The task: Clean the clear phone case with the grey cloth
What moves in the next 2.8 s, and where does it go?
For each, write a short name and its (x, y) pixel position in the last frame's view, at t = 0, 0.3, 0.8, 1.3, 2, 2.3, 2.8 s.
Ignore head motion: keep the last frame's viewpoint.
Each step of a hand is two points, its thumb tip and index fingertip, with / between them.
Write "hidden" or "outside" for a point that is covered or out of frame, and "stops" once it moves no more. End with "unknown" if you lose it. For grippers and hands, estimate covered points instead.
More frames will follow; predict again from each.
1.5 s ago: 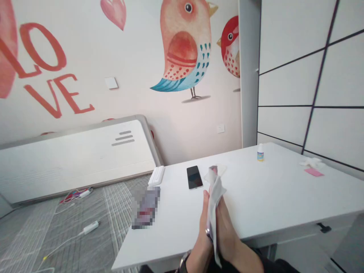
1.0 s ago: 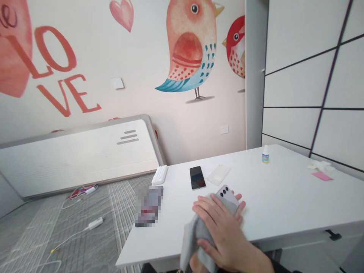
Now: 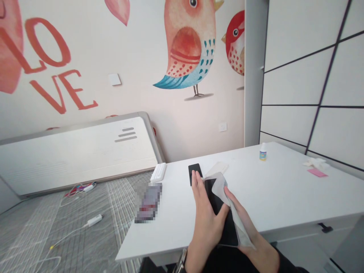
lilac smartphone: (222, 212) (222, 204) (226, 224) (212, 196) (216, 206) (220, 208) (222, 216)
grey cloth: (230, 206) (228, 191) (216, 200) (212, 202) (211, 217) (219, 214) (225, 203)
left hand: (224, 200)/(198, 174) (233, 219)/(226, 191) (232, 240)/(240, 222) (203, 195)/(214, 191) (199, 191)/(216, 187) (204, 190)/(218, 189) (207, 189)/(223, 193)
right hand: (227, 186)/(213, 183) (226, 182)/(221, 181) (218, 198)/(210, 198) (213, 222)/(204, 198) (214, 222)/(200, 195) (219, 215)/(205, 190) (218, 201)/(211, 188)

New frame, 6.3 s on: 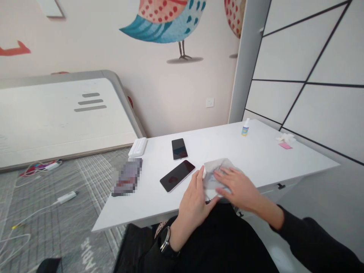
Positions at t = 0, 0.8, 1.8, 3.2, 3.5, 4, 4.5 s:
grey cloth: (217, 176) (220, 179) (213, 180) (211, 192) (212, 182) (217, 167) (211, 181)
clear phone case: (212, 190) (213, 187) (210, 188) (216, 177) (214, 178) stops
right hand: (214, 194)/(208, 180) (228, 164)/(226, 157) (220, 179)/(216, 179) (210, 178)/(208, 182) (210, 178)/(207, 181) (215, 174)/(211, 179) (213, 176)/(209, 181)

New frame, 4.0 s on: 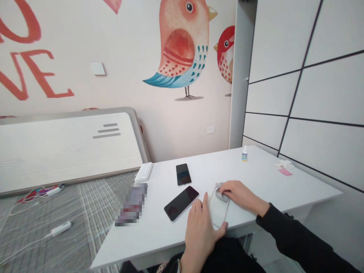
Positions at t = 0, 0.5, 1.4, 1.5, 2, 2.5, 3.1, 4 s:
grey cloth: (222, 195) (217, 211) (231, 184) (224, 197) (224, 193) (228, 198) (219, 205) (221, 202)
clear phone case: (218, 207) (218, 207) (219, 209) (218, 211) (209, 200) (218, 211) (217, 213) (216, 213)
left hand: (220, 226)/(207, 196) (220, 226)/(207, 196) (216, 228)/(208, 199) (216, 228)/(208, 199) (203, 218)/(200, 194) (220, 236)/(221, 220) (218, 236)/(207, 207) (218, 236)/(199, 196)
right hand: (221, 203)/(217, 209) (219, 206)/(216, 212) (234, 183)/(229, 182) (227, 194)/(221, 195) (231, 194)/(228, 196) (229, 202)/(224, 201) (220, 207)/(216, 208) (222, 223)/(212, 207)

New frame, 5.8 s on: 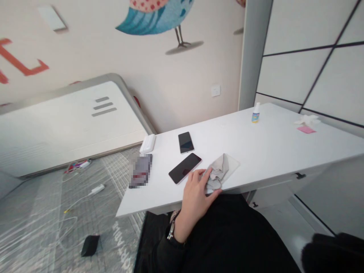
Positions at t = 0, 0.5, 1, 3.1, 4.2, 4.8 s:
grey cloth: (217, 172) (217, 172) (212, 178) (218, 178) (228, 161) (234, 164)
left hand: (219, 188)/(213, 167) (219, 190)/(213, 168) (219, 187)/(208, 165) (217, 187)/(207, 165) (221, 189)/(204, 161) (220, 187)/(206, 165)

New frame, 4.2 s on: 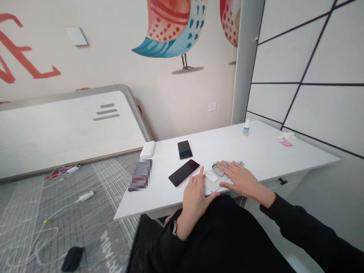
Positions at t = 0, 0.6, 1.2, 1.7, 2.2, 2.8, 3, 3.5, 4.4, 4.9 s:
grey cloth: (223, 171) (228, 173) (226, 169) (216, 182) (219, 183) (231, 162) (210, 178) (218, 167) (213, 174) (218, 161)
clear phone case: (215, 180) (215, 180) (215, 179) (218, 178) (218, 178) (216, 175) (213, 172) (212, 178) (213, 179) (212, 174)
left hand: (218, 194)/(202, 168) (216, 193)/(204, 171) (217, 195)/(204, 170) (216, 194)/(204, 170) (214, 194)/(206, 178) (208, 184)/(210, 180) (207, 183)/(210, 184) (206, 185)/(209, 186) stops
right hand: (215, 192)/(212, 170) (220, 196)/(218, 175) (217, 188)/(214, 170) (214, 209)/(207, 179) (218, 204)/(212, 181) (234, 170)/(224, 160) (220, 180)/(206, 173) (224, 172)/(207, 166) (221, 184)/(205, 173) (222, 178)/(206, 164)

